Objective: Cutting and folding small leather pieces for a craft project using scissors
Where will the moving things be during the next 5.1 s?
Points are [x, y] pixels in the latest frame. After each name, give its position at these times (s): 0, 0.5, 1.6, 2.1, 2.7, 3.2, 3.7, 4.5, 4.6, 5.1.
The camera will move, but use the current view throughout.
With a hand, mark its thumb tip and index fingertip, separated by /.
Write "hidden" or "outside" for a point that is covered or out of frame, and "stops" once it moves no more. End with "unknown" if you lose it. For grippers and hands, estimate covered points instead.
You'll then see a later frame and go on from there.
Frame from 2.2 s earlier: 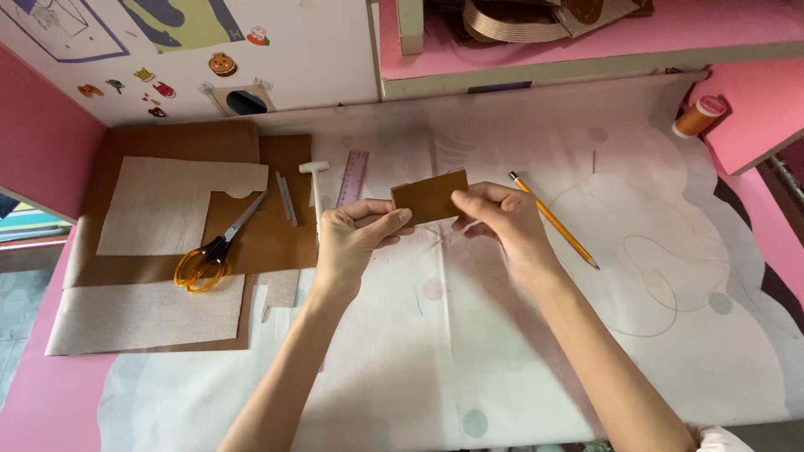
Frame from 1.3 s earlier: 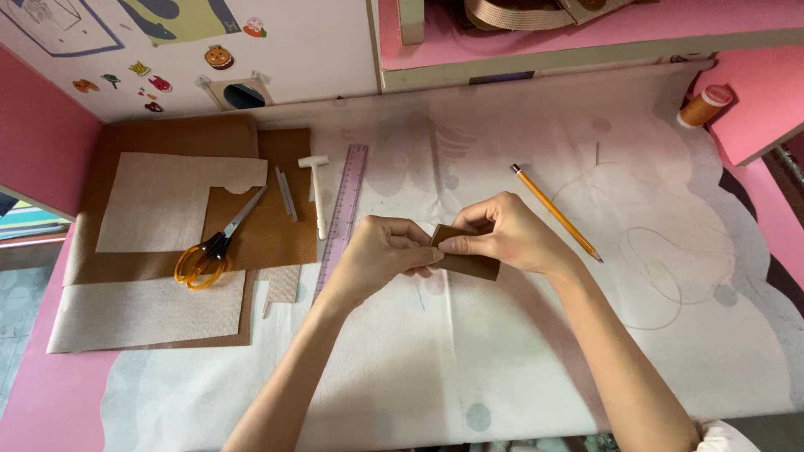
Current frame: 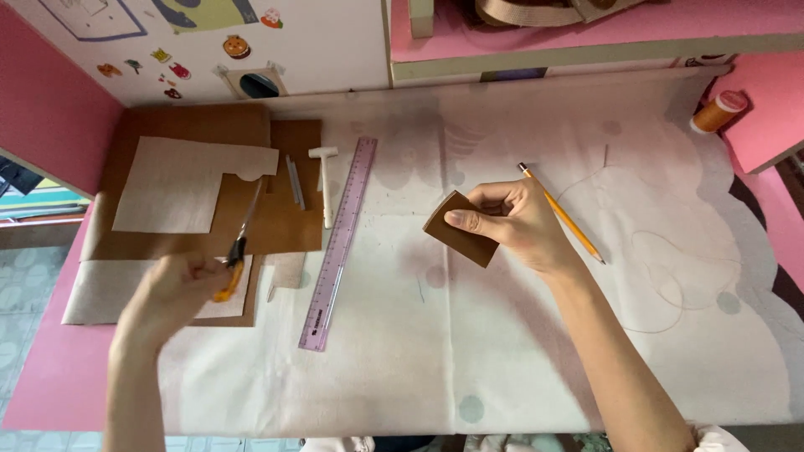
small brown leather pieces: [462, 229] [466, 226] [463, 231] [463, 231] [457, 241] [460, 239] [464, 234] [463, 219] [463, 216] [469, 206]
orange-handled scissors: [237, 249] [390, 265] [392, 264] [392, 266] [397, 265] [400, 262] [313, 227] [196, 223] stops
left hand: [223, 278]/[218, 293] [391, 307]/[382, 283] [390, 298]/[360, 311] [388, 291]/[364, 311] [399, 294]/[378, 309] [392, 289]/[383, 307] [312, 261]/[306, 248] [392, 226]/[378, 220] [389, 226]/[376, 219] [417, 254]/[415, 248]
right hand: [446, 215]/[465, 233] [452, 214]/[470, 229] [448, 222]/[460, 231] [450, 222]/[457, 227] [441, 231]/[447, 238] [443, 229]/[448, 234] [442, 226]/[452, 233] [440, 209]/[449, 216] [442, 207]/[450, 213] [461, 184]/[465, 193]

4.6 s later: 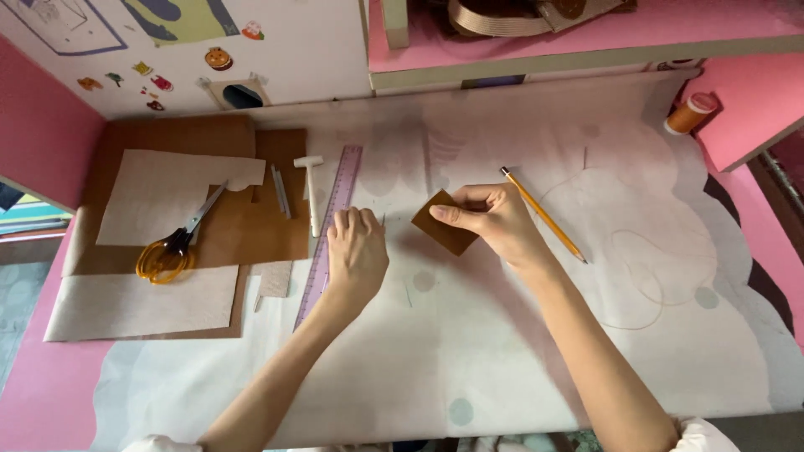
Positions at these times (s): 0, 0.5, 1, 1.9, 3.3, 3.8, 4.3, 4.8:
small brown leather pieces: [447, 222] [454, 212] [434, 222] [432, 196] [433, 196] [438, 229] [443, 224] [448, 243]
left hand: [378, 233]/[365, 227] [402, 261]/[400, 255] [426, 227]/[428, 237] [407, 200]/[416, 207] [407, 201]/[414, 205] [405, 228]/[416, 230] [408, 221]/[415, 224] [415, 239]/[424, 237]
right hand: [427, 214]/[434, 220] [445, 190]/[449, 199] [465, 161]/[425, 198] [450, 192]/[453, 200] [453, 193]/[453, 197] [432, 231]/[437, 233] [431, 225]/[440, 227] [430, 253]/[474, 253]

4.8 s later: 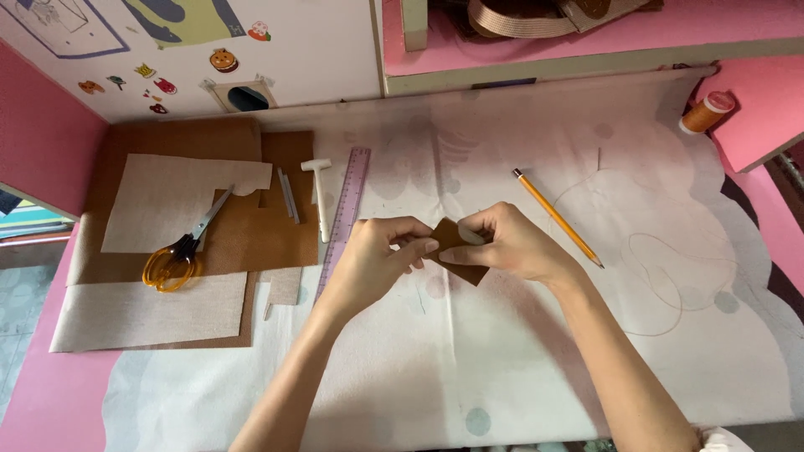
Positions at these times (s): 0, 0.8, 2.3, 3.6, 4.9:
small brown leather pieces: [461, 251] [462, 233] [460, 244] [438, 277] [436, 270]
orange-handled scissors: [186, 245] [186, 245] [397, 255] [375, 241] [370, 239]
left hand: [428, 248]/[436, 246] [232, 240]/[242, 232] [401, 250]/[437, 284] [415, 266]/[401, 259] [408, 263]/[397, 255]
right hand: [442, 261]/[488, 262] [438, 236]/[463, 251] [461, 251]/[453, 248] [422, 278]/[414, 267] [413, 286]/[410, 275]

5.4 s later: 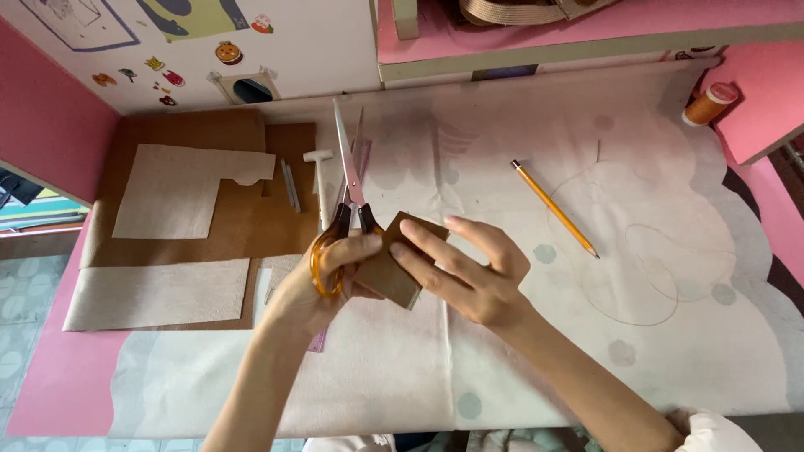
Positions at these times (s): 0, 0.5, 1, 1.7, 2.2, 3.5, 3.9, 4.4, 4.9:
small brown leather pieces: [400, 260] [416, 260] [403, 249] [410, 247] [417, 247] [420, 222] [432, 225] stops
orange-handled scissors: [353, 207] [356, 228] [350, 224] [358, 226] [364, 226] [363, 230] [375, 237] [379, 232] [381, 233]
left hand: [376, 244]/[380, 244] [397, 270]/[382, 259] [387, 258]/[375, 252] [394, 255]/[382, 253] [404, 253]/[392, 254] [400, 247]/[389, 250] [412, 251]/[402, 252] [418, 250]/[408, 252] [419, 249]/[410, 252]
right hand: [417, 246]/[394, 244] [442, 265]/[405, 268] [443, 217]/[423, 214] [421, 230]/[419, 230] [405, 245]/[401, 233] [442, 217]/[427, 222] [426, 215]/[419, 211] [432, 213]/[428, 211] [433, 210]/[425, 212]

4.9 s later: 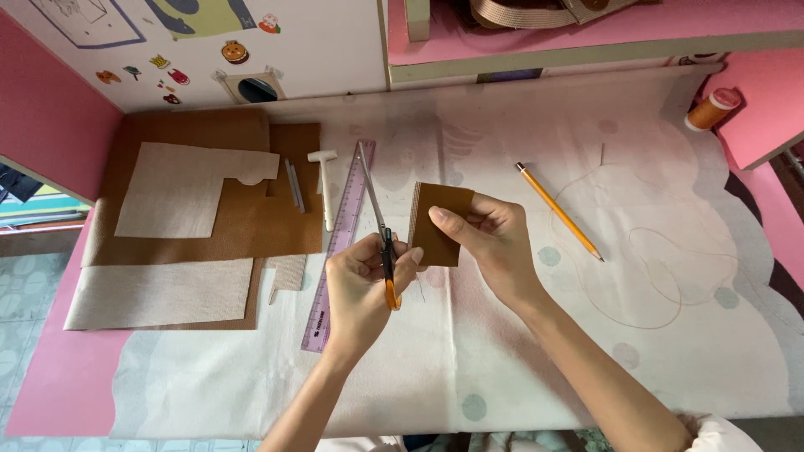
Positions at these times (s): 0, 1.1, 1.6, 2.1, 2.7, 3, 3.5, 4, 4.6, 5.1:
small brown leather pieces: [441, 225] [466, 198] [480, 189] [478, 191] [480, 187] [481, 188] [457, 210] [458, 207] [458, 206] [470, 193]
orange-handled scissors: [386, 235] [392, 252] [414, 264] [414, 261] [415, 259] [415, 259] [412, 249] [413, 247] [411, 249] [315, 229]
left hand: [423, 251]/[414, 254] [410, 290]/[420, 276] [418, 298]/[387, 318] [416, 294]/[390, 315] [410, 292]/[412, 312] [402, 294]/[416, 305] [420, 284]/[406, 300] [404, 283]/[419, 283] [394, 283]/[419, 285] [302, 253]/[294, 238]
right hand: [437, 212]/[429, 214] [461, 185]/[458, 188] [477, 179]/[474, 180] [476, 179]/[479, 197] [479, 177]/[485, 197] [480, 177]/[484, 194] [451, 200]/[452, 205] [451, 199]/[490, 230] [454, 196]/[480, 226] [466, 178]/[464, 187]

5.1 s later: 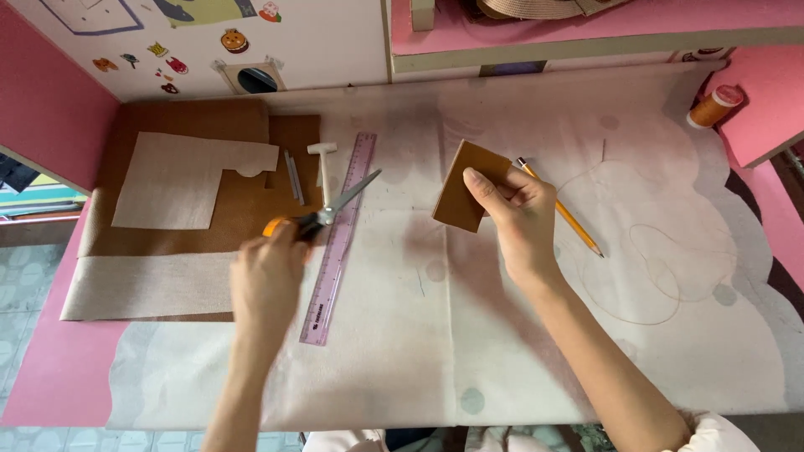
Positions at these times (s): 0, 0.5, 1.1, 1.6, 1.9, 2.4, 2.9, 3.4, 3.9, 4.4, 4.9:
small brown leather pieces: [471, 186] [474, 184] [476, 181] [458, 186] [454, 199] [443, 203] [444, 203] [437, 190] [444, 208] [438, 203] [430, 200]
orange-handled scissors: [314, 221] [228, 218] stops
left hand: [301, 245]/[293, 230] [271, 229]/[247, 247] [334, 258]/[324, 268] [262, 320]/[275, 301] [409, 206]/[416, 196] [426, 223]/[428, 221] [420, 217]/[426, 224] [411, 209]/[413, 207] [419, 222]/[427, 226] [411, 199]/[401, 187] [412, 201]/[412, 205]
right hand: [467, 170]/[465, 179] [465, 166]/[466, 184] [467, 167]/[468, 180] [456, 179]/[458, 188] [447, 189]/[451, 206] [441, 196]/[446, 213] [444, 194]/[442, 201] [460, 168]/[441, 188] [444, 209]/[447, 190] [441, 214]/[438, 188] [440, 193]/[443, 204]

